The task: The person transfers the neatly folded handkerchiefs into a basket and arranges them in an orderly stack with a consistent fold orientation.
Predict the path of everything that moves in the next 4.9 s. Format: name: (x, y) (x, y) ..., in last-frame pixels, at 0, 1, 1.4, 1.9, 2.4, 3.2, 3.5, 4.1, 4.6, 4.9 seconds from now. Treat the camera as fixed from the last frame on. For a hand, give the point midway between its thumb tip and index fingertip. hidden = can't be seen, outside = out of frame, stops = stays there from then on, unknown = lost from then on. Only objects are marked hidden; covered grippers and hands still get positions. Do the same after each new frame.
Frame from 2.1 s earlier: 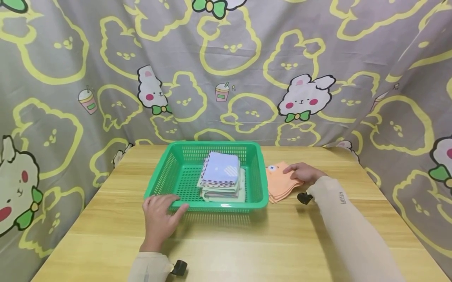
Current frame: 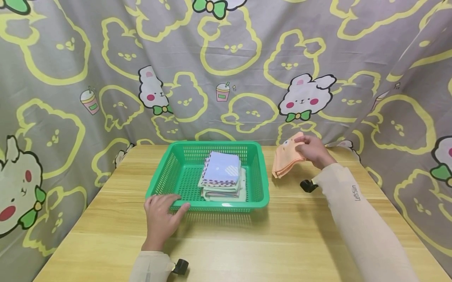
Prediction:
folded orange handkerchief: (288, 155) (281, 145) (280, 141) (275, 137) (265, 138) (248, 145) (243, 146) (233, 150) (228, 151) (223, 152)
right hand: (296, 145) (290, 134) (289, 129) (284, 124) (273, 126) (256, 133) (251, 134) (242, 138) (236, 140) (232, 142)

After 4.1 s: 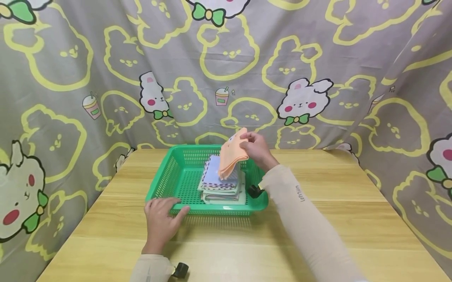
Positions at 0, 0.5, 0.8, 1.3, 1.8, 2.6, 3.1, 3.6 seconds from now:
folded orange handkerchief: (232, 153) (227, 154) (222, 155) (218, 157) (214, 166) (219, 168) stops
right hand: (241, 141) (235, 143) (231, 145) (227, 148) (225, 159) (236, 167) (238, 169) (239, 170)

